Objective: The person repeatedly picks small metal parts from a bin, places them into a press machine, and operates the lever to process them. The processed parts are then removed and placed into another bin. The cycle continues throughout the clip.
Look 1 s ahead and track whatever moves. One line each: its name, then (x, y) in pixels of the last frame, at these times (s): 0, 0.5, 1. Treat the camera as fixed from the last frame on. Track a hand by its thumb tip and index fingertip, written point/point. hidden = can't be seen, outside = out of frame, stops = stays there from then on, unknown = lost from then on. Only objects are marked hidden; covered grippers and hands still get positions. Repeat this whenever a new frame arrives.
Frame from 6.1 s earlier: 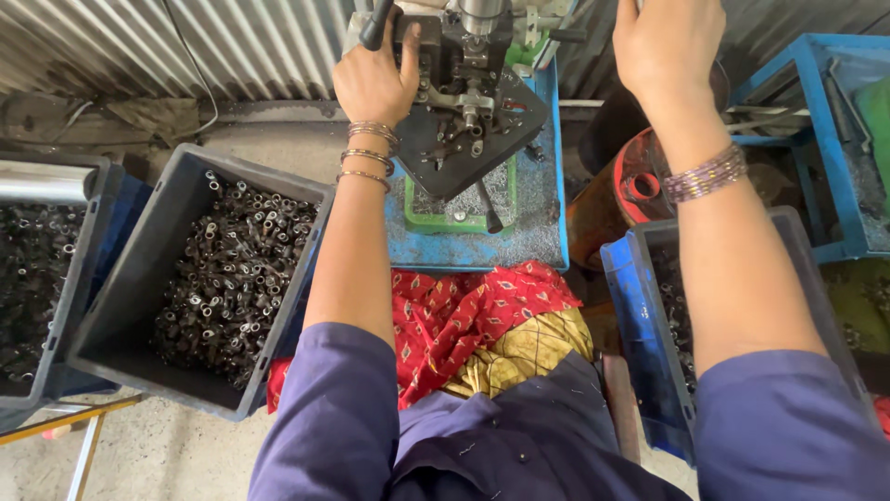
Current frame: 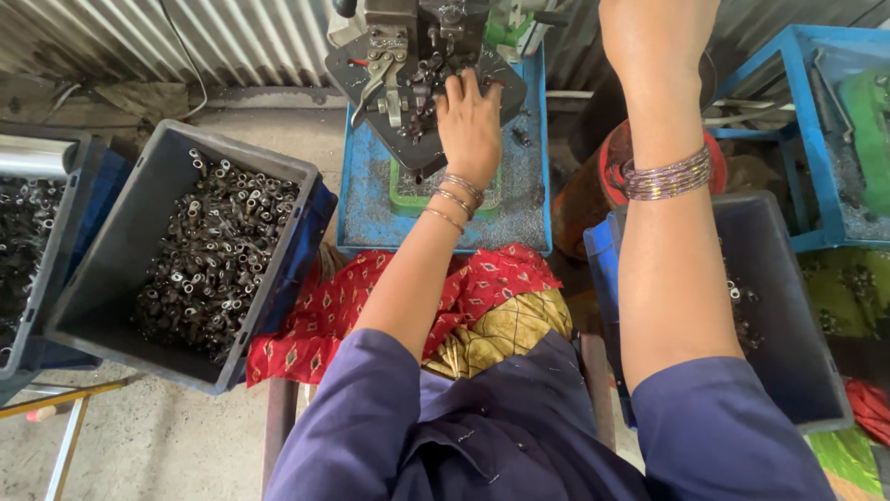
left hand: (487, 106)/(495, 87) (438, 49)/(432, 41) (440, 40)/(448, 35)

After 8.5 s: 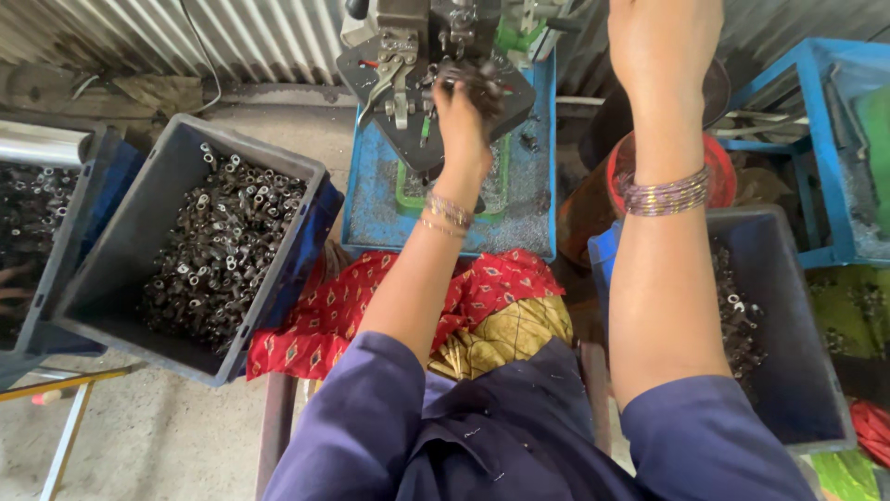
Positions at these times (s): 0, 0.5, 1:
left hand: (459, 69)/(457, 53) (456, 48)/(438, 34) (428, 73)/(424, 48)

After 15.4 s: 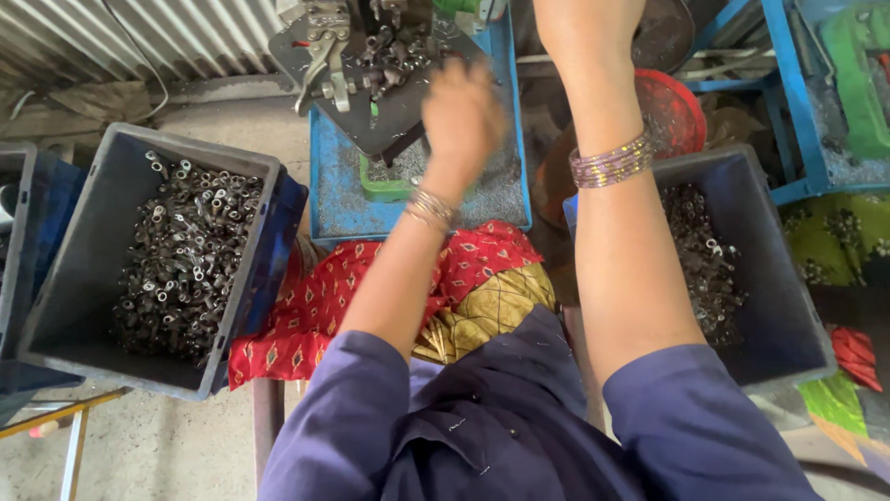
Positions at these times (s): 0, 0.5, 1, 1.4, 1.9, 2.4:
small dark metal part: hidden (398, 64) (405, 40) (386, 31) hidden hidden
left hand: (497, 102)/(488, 72) (437, 87)/(422, 73) (418, 21)/(413, 25) outside/(383, 0) (347, 42)/(322, 15) outside/(309, 21)

